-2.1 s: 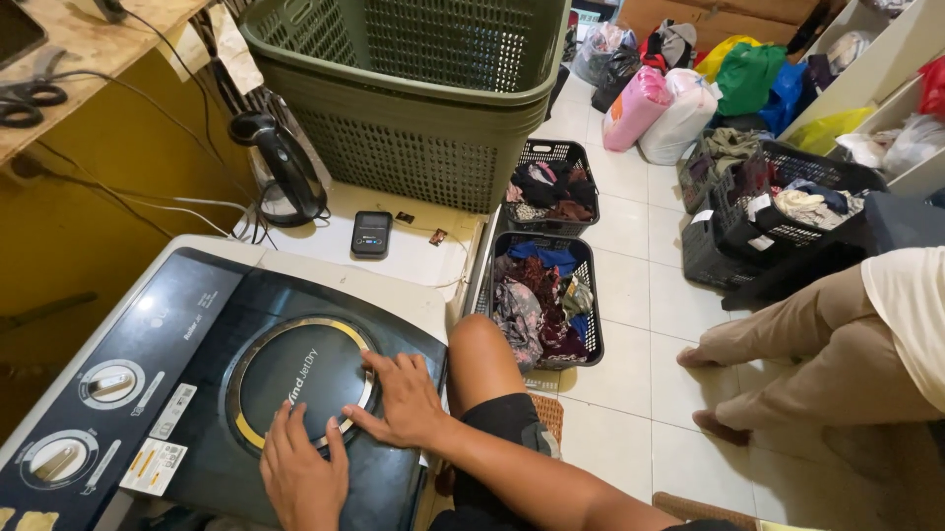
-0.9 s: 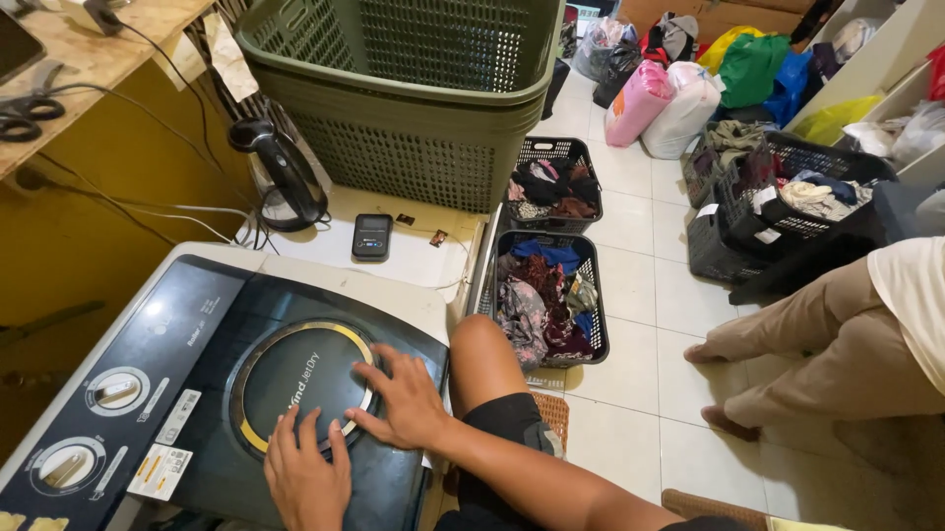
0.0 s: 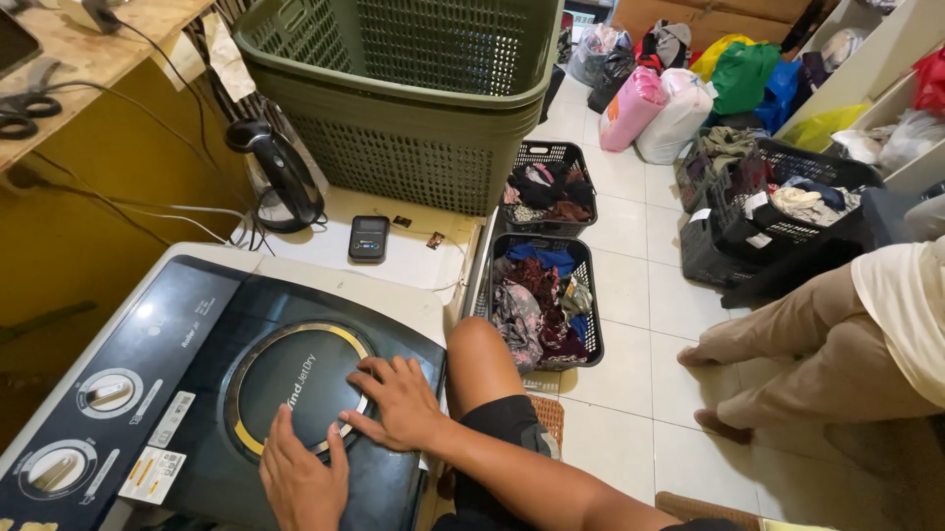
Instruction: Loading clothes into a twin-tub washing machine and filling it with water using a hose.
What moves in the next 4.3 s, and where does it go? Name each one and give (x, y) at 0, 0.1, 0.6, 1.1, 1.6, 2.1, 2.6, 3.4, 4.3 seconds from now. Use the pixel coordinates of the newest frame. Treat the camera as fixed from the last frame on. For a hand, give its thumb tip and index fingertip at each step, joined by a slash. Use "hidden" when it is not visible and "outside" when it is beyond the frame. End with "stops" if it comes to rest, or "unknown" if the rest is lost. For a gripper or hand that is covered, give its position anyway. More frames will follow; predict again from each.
left hand: (332, 429)/(283, 410) (334, 430)/(276, 414) (333, 430)/(278, 412) (331, 428)/(312, 414) (328, 428)/(312, 416) (328, 428)/(290, 413) (330, 427)/(277, 412) (318, 425)/(295, 419) (334, 424)/(309, 411)
right hand: (342, 415)/(351, 380) (345, 414)/(352, 380) (349, 411)/(359, 363) (348, 411)/(356, 366) (349, 410)/(358, 364) (346, 415)/(353, 382) (348, 414)/(360, 368) (345, 414)/(355, 366) (340, 408)/(350, 384)

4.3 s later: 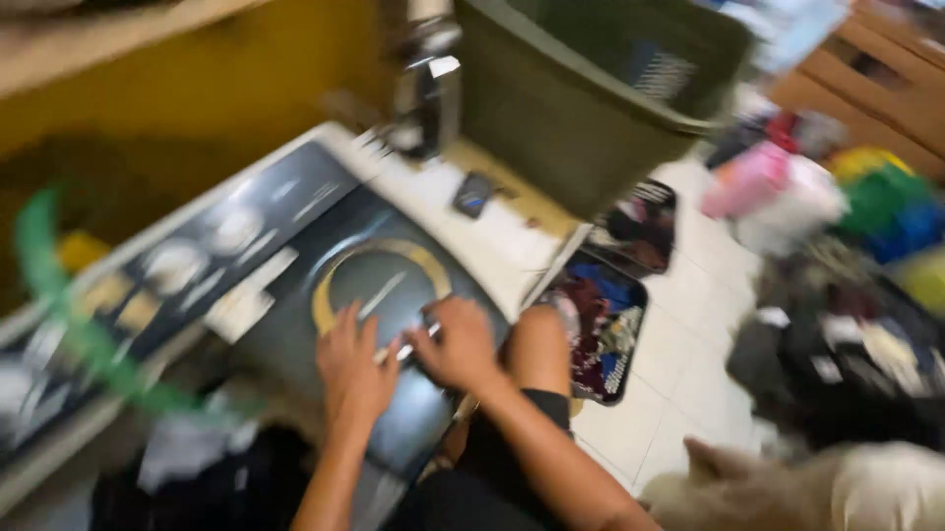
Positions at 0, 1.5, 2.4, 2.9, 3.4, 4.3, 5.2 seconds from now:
right hand: (408, 330)/(422, 314) (402, 318)/(421, 290) (397, 316)/(404, 309) (387, 320)/(398, 312) (389, 317)/(398, 309) (379, 328)/(397, 305) (388, 322)/(403, 316)

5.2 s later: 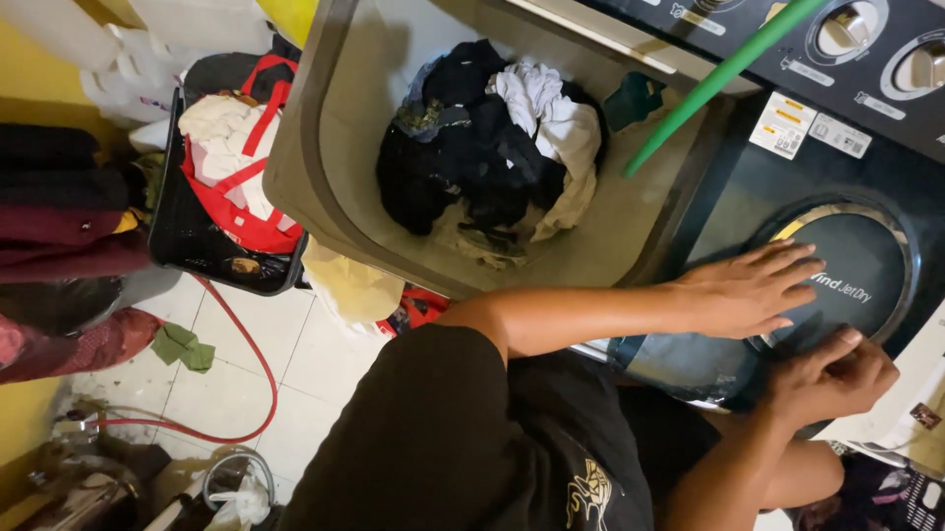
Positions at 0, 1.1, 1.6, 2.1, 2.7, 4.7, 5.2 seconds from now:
green water hose: (712, 81) (712, 81) (712, 81) (712, 81) (627, 110) outside outside
right hand: (857, 334)/(846, 336) (860, 330)/(868, 331) (843, 333)/(854, 337) (856, 348)/(856, 354) (660, 77)/(650, 120) unknown

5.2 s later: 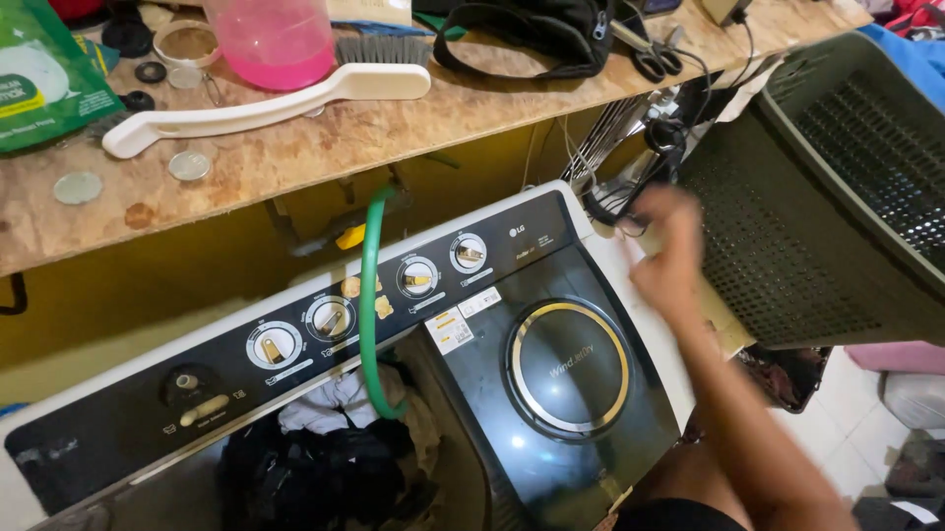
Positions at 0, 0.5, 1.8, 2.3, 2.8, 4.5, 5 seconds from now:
green water hose: (368, 295) (368, 295) (359, 470) (348, 449) (338, 430) hidden hidden
right hand: (620, 230)/(639, 204) (489, 374)/(493, 357) (375, 406)/(349, 408) unknown

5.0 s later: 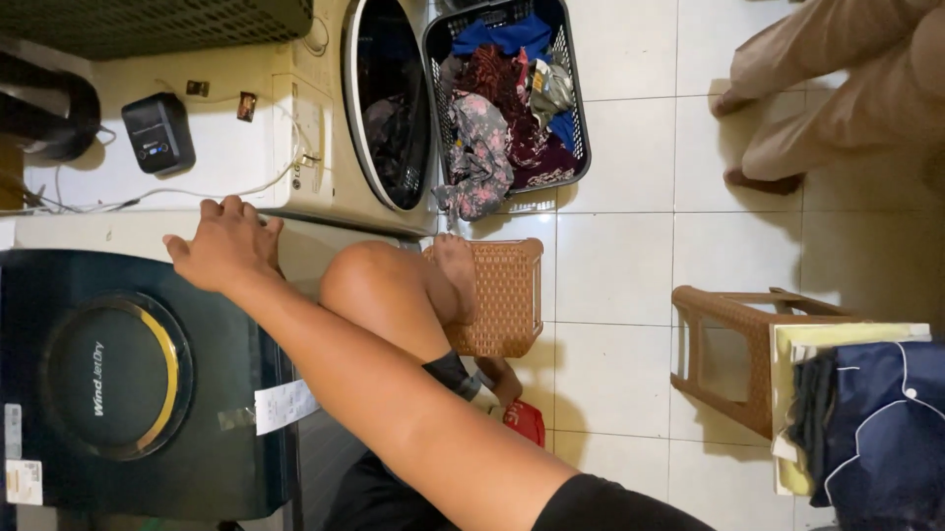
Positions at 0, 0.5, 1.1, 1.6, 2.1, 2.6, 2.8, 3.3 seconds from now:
right hand: (166, 236)/(207, 211) (175, 229)/(216, 206) (292, 188)/(263, 169) (236, 163)/(267, 154) (211, 181)/(232, 165) (194, 193)/(218, 181) (187, 201)/(215, 174) (193, 198)/(214, 169)

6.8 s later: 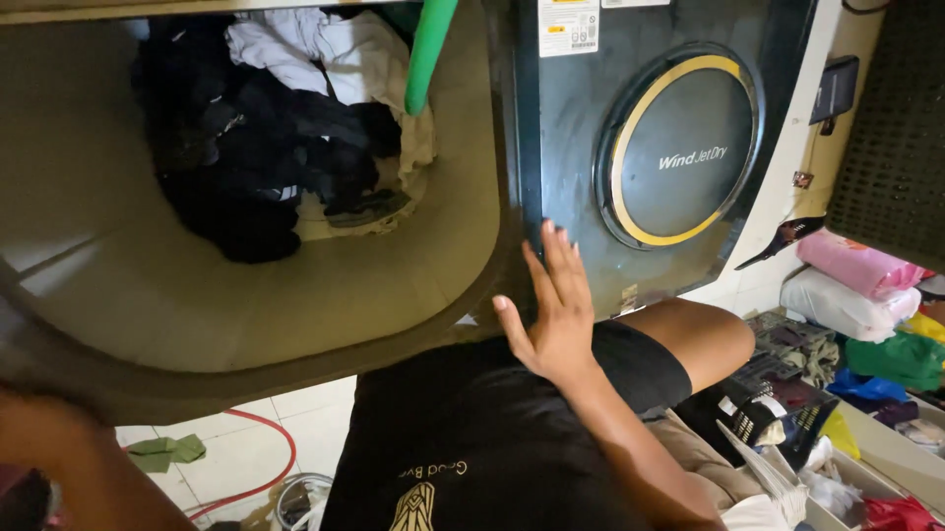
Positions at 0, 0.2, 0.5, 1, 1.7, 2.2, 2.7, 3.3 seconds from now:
green water hose: (430, 47) (430, 47) (430, 47) (401, 65) (387, 121) (370, 153) (423, 74) (400, 100)
right hand: (500, 295)/(524, 245) (522, 269)/(534, 253) (527, 171)/(541, 166) (344, 77)/(330, 93) (354, 119)/(351, 139) (355, 130)/(350, 149) (393, 73)/(401, 94) (387, 87)/(384, 117)

